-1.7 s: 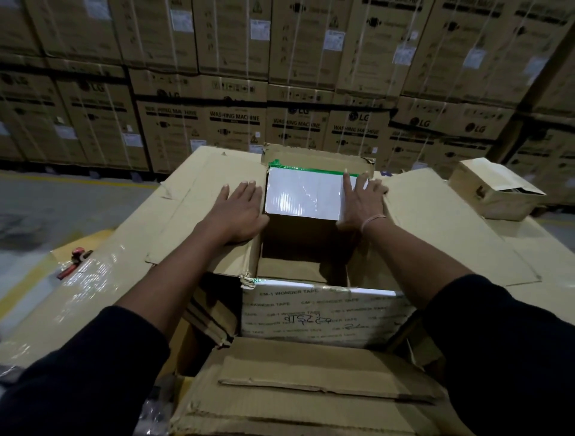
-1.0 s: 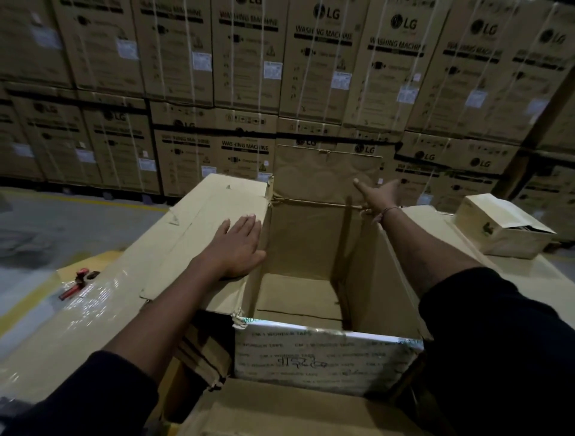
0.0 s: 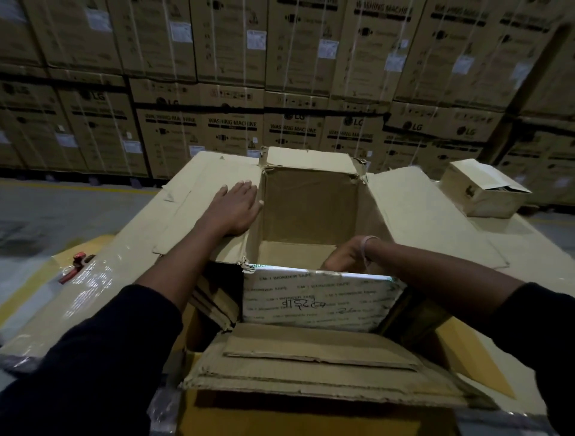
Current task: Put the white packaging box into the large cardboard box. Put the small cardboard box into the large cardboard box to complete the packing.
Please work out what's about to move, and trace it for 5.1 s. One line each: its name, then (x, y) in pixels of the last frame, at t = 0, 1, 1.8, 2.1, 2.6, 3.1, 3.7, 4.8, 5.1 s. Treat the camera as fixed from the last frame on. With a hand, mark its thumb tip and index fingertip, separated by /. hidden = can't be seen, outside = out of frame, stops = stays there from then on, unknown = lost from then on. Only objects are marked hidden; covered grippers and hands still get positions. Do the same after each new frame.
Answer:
open carton with white printed sides: (312, 243) (309, 246) (329, 252) stops
left hand: (259, 200)/(254, 184) (255, 199)/(250, 198) (296, 215)/(282, 194) (390, 233)/(370, 202) outside (559, 273)/(538, 247) (529, 257)/(512, 238) (510, 184)/(501, 173) (499, 184)/(482, 178)
right hand: (325, 292)/(323, 296) (338, 277)/(342, 277) (363, 277)/(361, 245) (462, 259)/(449, 225) outside outside outside (526, 184)/(526, 177) (506, 180)/(504, 177)

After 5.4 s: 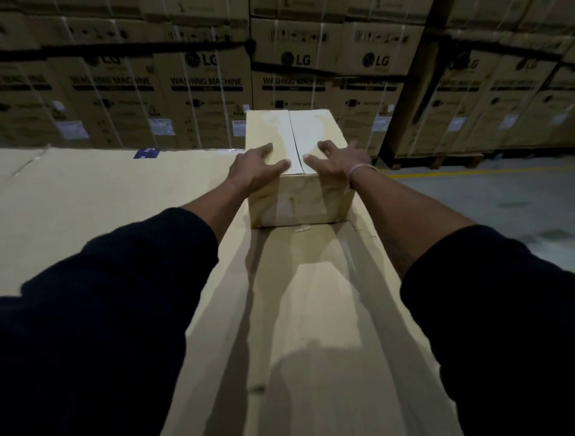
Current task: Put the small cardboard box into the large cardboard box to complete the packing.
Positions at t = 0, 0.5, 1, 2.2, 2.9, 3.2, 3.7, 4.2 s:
small brown cardboard box: (296, 168) (293, 187) (281, 239) hidden hidden hidden hidden hidden
left hand: (290, 159)/(269, 145) (280, 186)/(260, 165) (249, 265)/(230, 224) unknown
right hand: (306, 155)/(324, 142) (298, 184)/(323, 165) (274, 259)/(313, 225) unknown

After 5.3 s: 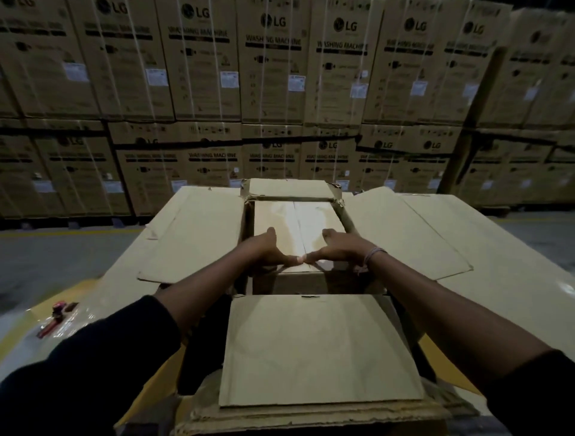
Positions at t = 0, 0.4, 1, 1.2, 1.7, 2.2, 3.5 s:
small brown cardboard box: (299, 245) (294, 269) (294, 271) (293, 270) (286, 270) (296, 268) (296, 254)
left hand: (302, 261)/(267, 229) (284, 302)/(257, 290) (299, 277)/(278, 239) (286, 259)/(280, 229) (255, 251)/(261, 242) (262, 273)/(273, 256) (287, 221)/(289, 214)
right hand: (301, 257)/(326, 235) (303, 301)/(316, 273) (303, 299)/(324, 267) (300, 285)/(323, 274) (288, 274)/(299, 244) (337, 262)/(332, 259) (310, 253)/(315, 260)

